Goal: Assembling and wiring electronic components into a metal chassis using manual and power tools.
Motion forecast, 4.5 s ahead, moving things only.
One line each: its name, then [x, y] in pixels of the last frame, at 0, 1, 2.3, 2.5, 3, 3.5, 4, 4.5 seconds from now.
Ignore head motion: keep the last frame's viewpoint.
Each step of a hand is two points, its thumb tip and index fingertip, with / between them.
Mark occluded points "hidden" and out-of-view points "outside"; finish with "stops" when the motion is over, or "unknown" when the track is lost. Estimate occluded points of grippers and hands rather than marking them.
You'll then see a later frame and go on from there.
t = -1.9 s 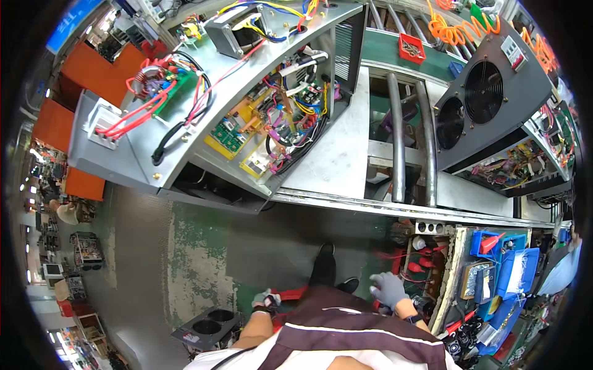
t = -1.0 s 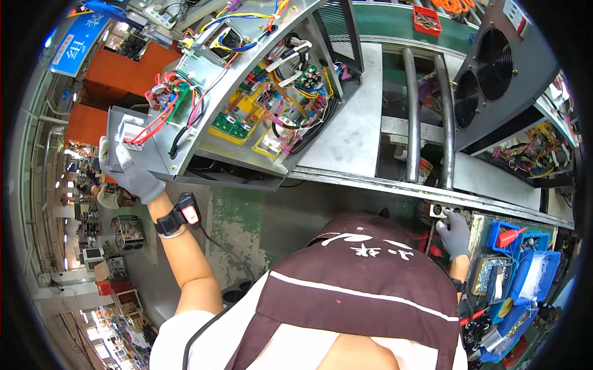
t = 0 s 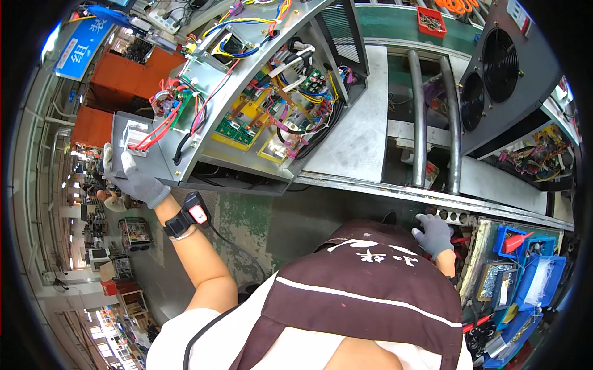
open gray metal chassis with wired circuit boards: [250, 104] [252, 105] [242, 110] [238, 110] [244, 100] [254, 86] [303, 76] [310, 68]
left hand: [124, 155]/[112, 149] [128, 158]/[113, 153] [132, 164]/[113, 160] [129, 172]/[113, 172] [140, 159]/[118, 153] [144, 151]/[118, 144] [248, 170]/[203, 163] [208, 159]/[191, 142]
right hand: [415, 231]/[420, 217] [361, 148]/[361, 148] [362, 105]/[360, 102] [358, 171]/[354, 161] [362, 186]/[360, 172] [363, 158]/[361, 147] outside [382, 14]/[379, 12]

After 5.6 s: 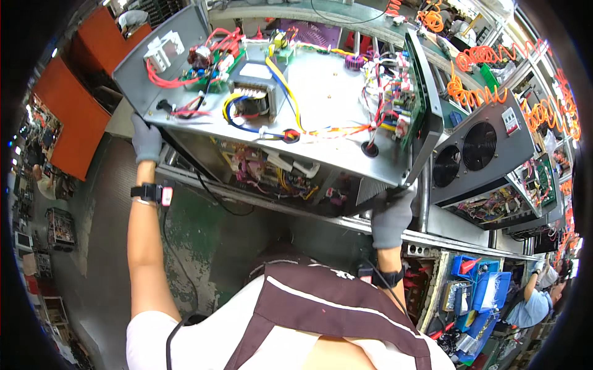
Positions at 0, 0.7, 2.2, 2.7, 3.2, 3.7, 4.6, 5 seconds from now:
open gray metal chassis with wired circuit boards: [283, 120] [284, 77] [284, 105] [292, 102] [308, 116] [310, 129] [300, 132] [299, 139]
left hand: [150, 122]/[140, 111] [172, 79]/[155, 57] outside outside [259, 6]/[254, 12] [247, 31]/[237, 35] [192, 80]/[203, 75] [241, 187]/[233, 156]
right hand: [386, 192]/[400, 189] [426, 139]/[441, 118] [329, 202]/[330, 198] [316, 219]/[319, 216] [311, 224]/[314, 219] [328, 215]/[332, 207] [338, 206]/[344, 191] [340, 200]/[366, 168]

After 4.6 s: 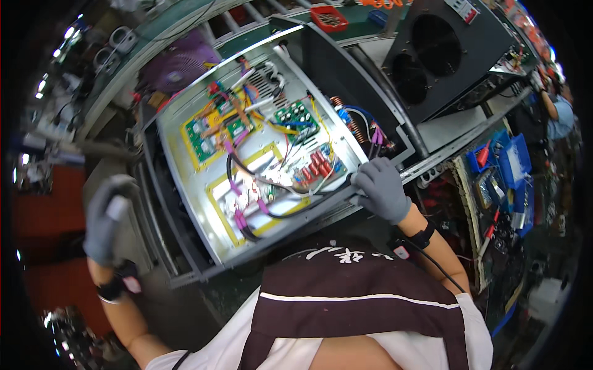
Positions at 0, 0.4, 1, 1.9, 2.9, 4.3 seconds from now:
open gray metal chassis with wired circuit boards: [269, 153] [266, 155] [272, 163] [264, 148] [289, 160] [304, 156]
left hand: [123, 203]/[128, 184] [256, 249]/[227, 232] [251, 244]/[218, 235] [258, 251]/[241, 248] [256, 258]/[252, 260] [261, 254]/[261, 261]
right hand: [359, 199]/[358, 184] [357, 191]/[367, 148] [353, 184]/[365, 161] [280, 61]/[279, 60] [279, 71]/[281, 66] [285, 77]/[287, 69]

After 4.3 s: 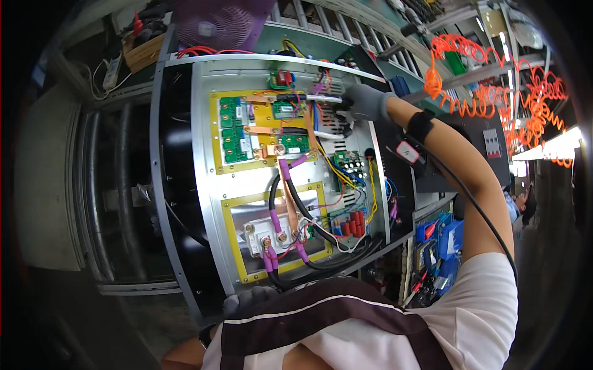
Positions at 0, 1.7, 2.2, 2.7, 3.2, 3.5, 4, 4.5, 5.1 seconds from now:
open gray metal chassis with wired circuit boards: [283, 180] [301, 154] stops
red plastic stool: hidden [375, 354] [299, 341] [291, 335] [285, 320] hidden hidden hidden hidden
left hand: [268, 295]/[265, 301] [282, 260]/[280, 245] [383, 321]/[391, 313] [407, 301]/[410, 295] [405, 307]/[405, 303] [416, 289]/[422, 282] [416, 294]/[422, 296] [412, 298]/[414, 298] [431, 290]/[429, 290]
right hand: [344, 116]/[346, 107] [415, 286]/[414, 274] [289, 355]/[289, 356] [307, 334]/[305, 332] [284, 346]/[283, 347] [312, 361]/[310, 361] [391, 335]/[390, 333] [421, 302]/[422, 304] [420, 311]/[422, 310]

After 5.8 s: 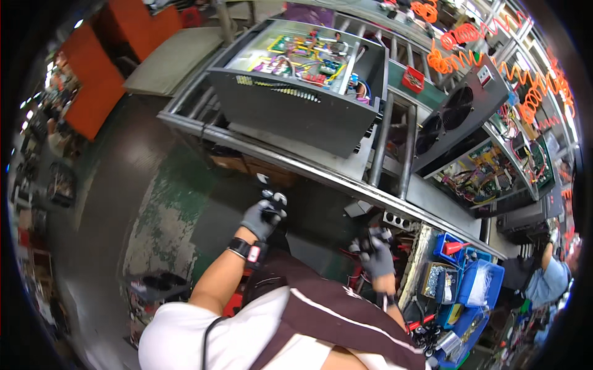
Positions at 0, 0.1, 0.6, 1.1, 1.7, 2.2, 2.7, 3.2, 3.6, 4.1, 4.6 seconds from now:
pair of black caster wheels: [271, 199] [259, 168] [319, 161] [321, 161] [277, 145] [275, 140] stops
pair of black caster wheels: [371, 242] [351, 199] [351, 205] [327, 189] [325, 156] [319, 153] stops
handful of brass screws: hidden hidden hidden hidden hidden hidden hidden [465, 325] [461, 321] [474, 324] [453, 309]
left hand: [270, 203]/[277, 200] [257, 172]/[267, 171] [319, 163]/[325, 168] [308, 162]/[315, 167] [260, 142]/[271, 157] [315, 167]/[316, 175] [460, 325]/[461, 326] [455, 333]/[463, 327] [456, 330]/[459, 323] [484, 325]/[481, 330] [458, 314]/[450, 313]
right hand: [371, 243]/[365, 237] [354, 193]/[353, 191] [352, 202]/[350, 201] [330, 182]/[329, 179] [300, 150]/[303, 142] [394, 307]/[390, 302] [380, 362]/[376, 365] stops

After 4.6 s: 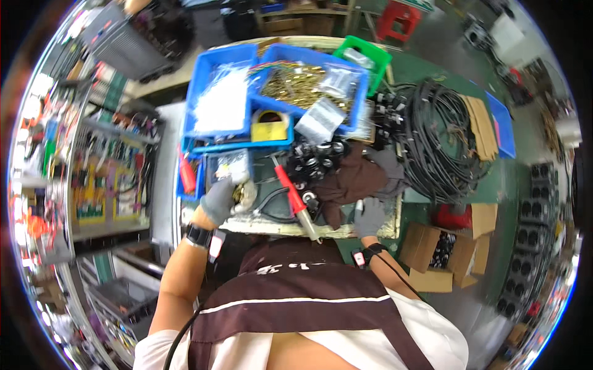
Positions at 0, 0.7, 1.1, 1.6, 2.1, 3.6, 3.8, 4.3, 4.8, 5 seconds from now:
handful of brass screws: [237, 195] [219, 284] [216, 343] outside [208, 367] outside outside [213, 369] [205, 357] [206, 354]
pneumatic screwdriver with orange coiled hose: hidden hidden [51, 241] [51, 241] [54, 251] [196, 358] [208, 356] [210, 363] [219, 355] [218, 353]
left hand: [245, 173]/[244, 196] [211, 276]/[216, 270] [206, 338]/[207, 332] outside [203, 369]/[202, 363] outside outside/[200, 369] [203, 365]/[206, 363] [191, 352]/[195, 351] [192, 350]/[197, 349]
right hand: [359, 203]/[364, 204] [283, 184]/[286, 182] [218, 284]/[215, 274] [82, 286]/[77, 286] [75, 288]/[76, 283] outside/[201, 358] [218, 366]/[213, 350] outside/[218, 366] [230, 368]/[223, 353] [228, 367]/[221, 351]

